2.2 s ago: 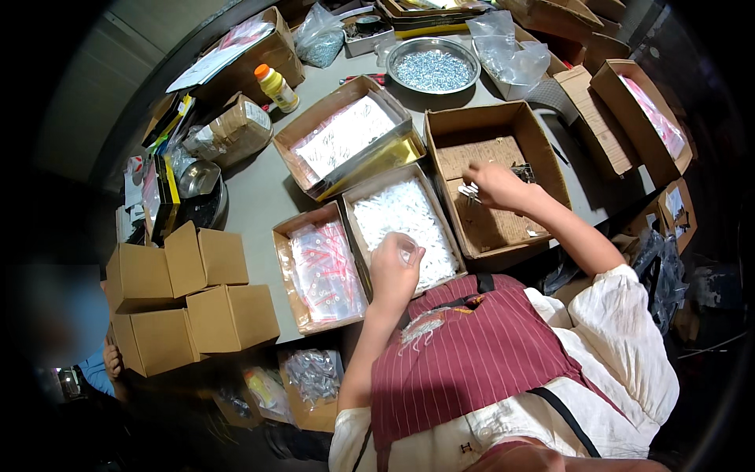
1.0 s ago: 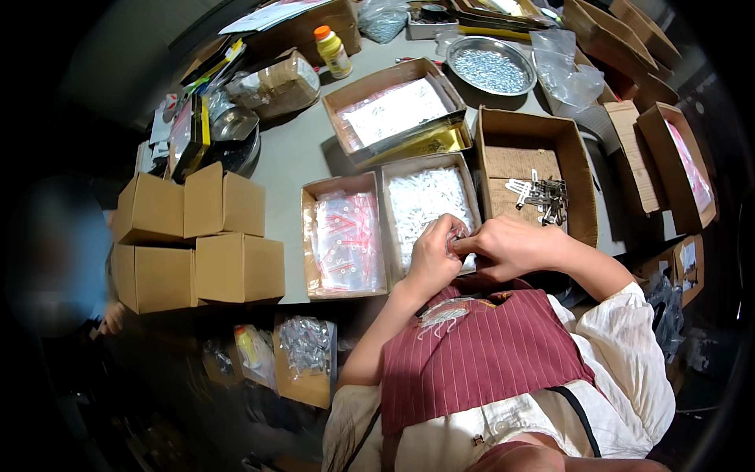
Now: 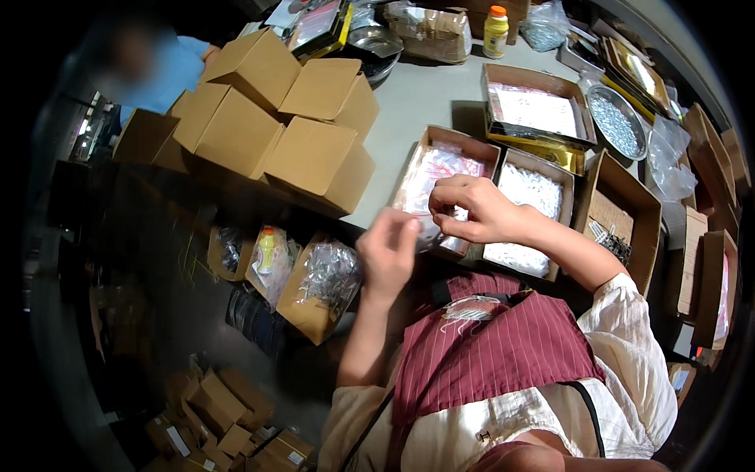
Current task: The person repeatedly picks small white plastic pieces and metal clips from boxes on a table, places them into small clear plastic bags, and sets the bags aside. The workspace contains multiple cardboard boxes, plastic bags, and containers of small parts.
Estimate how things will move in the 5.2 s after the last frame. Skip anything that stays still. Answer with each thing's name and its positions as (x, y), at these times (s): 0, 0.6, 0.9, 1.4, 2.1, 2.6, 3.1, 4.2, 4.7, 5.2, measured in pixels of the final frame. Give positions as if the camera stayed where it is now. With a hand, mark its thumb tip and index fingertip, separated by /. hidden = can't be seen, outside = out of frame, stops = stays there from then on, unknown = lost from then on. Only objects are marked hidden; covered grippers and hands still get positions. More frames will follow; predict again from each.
small clear zip bag: (426, 231) (354, 262) hidden hidden hidden hidden hidden hidden hidden hidden
small clear zip bag: hidden hidden (457, 194) (470, 207) (493, 207) (508, 218) (532, 225) (543, 236) (531, 224) (535, 228)
pinch of white plastic plugs: hidden hidden hidden hidden (512, 245) (551, 208) (543, 219) hidden hidden hidden
left hand: (408, 220)/(407, 222) (347, 246)/(344, 237) (438, 203)/(444, 174) (476, 210)/(476, 208) (494, 207)/(499, 200) (523, 223)/(512, 218) (531, 229)/(532, 216) (540, 236)/(562, 214) (548, 236)/(545, 218) (543, 239)/(540, 223)
right hand: (444, 223)/(444, 213) (451, 196)/(450, 194) (471, 203)/(462, 198) (578, 220)/(578, 209) (515, 257)/(519, 254) (551, 211)/(548, 203) (560, 233)/(553, 215) (563, 275)/(547, 250) (587, 248)/(590, 238) (620, 222)/(622, 219)

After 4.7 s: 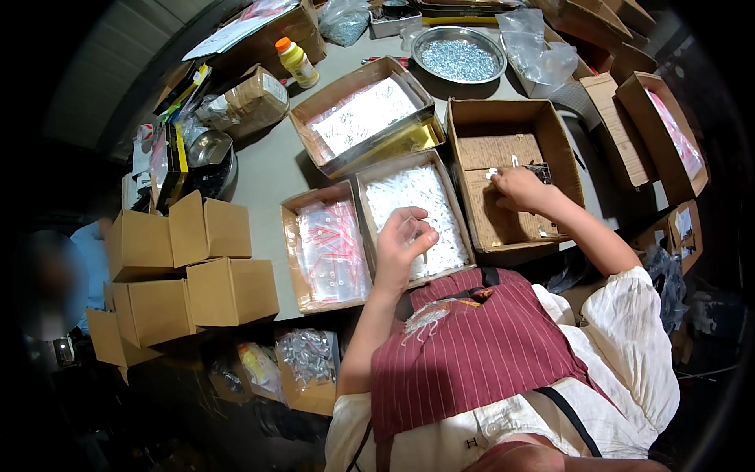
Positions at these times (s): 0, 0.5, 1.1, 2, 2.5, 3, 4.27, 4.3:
small clear zip bag: (413, 234) (422, 231) (420, 235) (412, 243) (425, 233) (438, 229) (436, 239) (435, 239)
slotted metal clip: hidden (511, 158) (491, 160) (476, 169) (486, 162) (439, 227) (448, 239) (447, 238)
left hand: (435, 233)/(425, 216) (436, 236)/(426, 221) (436, 240)/(427, 226) (427, 246)/(418, 231) (443, 235)/(432, 220) (451, 233)/(437, 218) (463, 246)/(446, 201) (460, 246)/(444, 200)
right hand: (502, 195)/(499, 184) (517, 150)/(518, 146) (499, 162)/(496, 157) (484, 165)/(484, 164) (485, 183)/(489, 176) (453, 240)/(443, 235) (462, 249)/(448, 241) (463, 250)/(448, 242)

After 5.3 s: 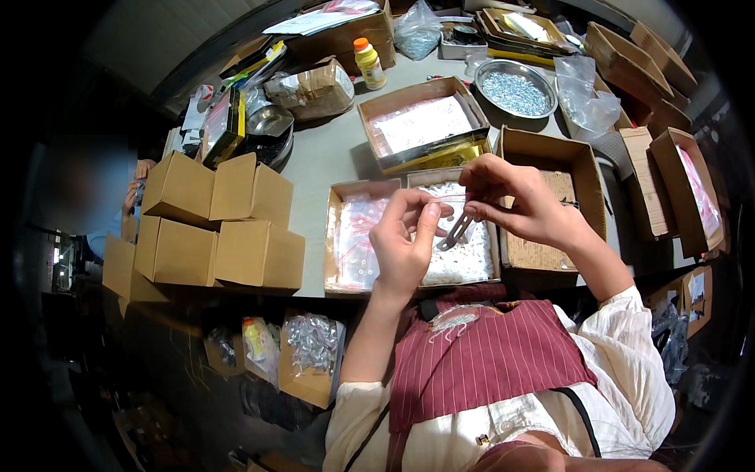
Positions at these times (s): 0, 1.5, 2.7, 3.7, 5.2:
small clear zip bag: (451, 221) (298, 364) hidden hidden hidden
small clear zip bag: hidden hidden (357, 224) (339, 245) (477, 251)
slotted metal clip: (454, 231) (299, 365) hidden hidden hidden
left hand: (434, 206)/(437, 207) (299, 356)/(293, 351) (338, 225)/(340, 225) (328, 229)/(330, 224) (477, 254)/(480, 229)
right hand: (469, 214)/(467, 182) (384, 235)/(379, 232) (388, 217)/(383, 216) (455, 263)/(448, 246) (506, 273)/(480, 256)

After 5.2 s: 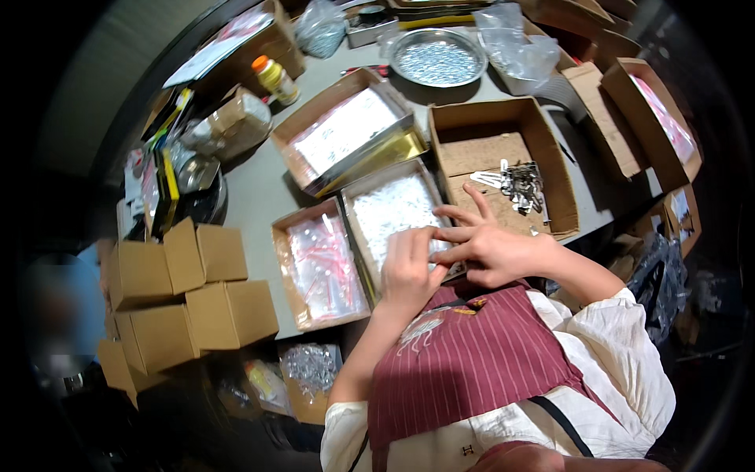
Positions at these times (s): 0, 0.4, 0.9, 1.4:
small clear zip bag: (434, 254) (415, 255) (415, 256) (407, 259)
left hand: (436, 256)/(431, 231) (429, 254)/(418, 249) (426, 257)/(419, 253) (419, 257)/(410, 253)
right hand: (471, 269)/(438, 259) (486, 197)/(472, 185) (501, 185)/(502, 175) (492, 171)/(494, 167)

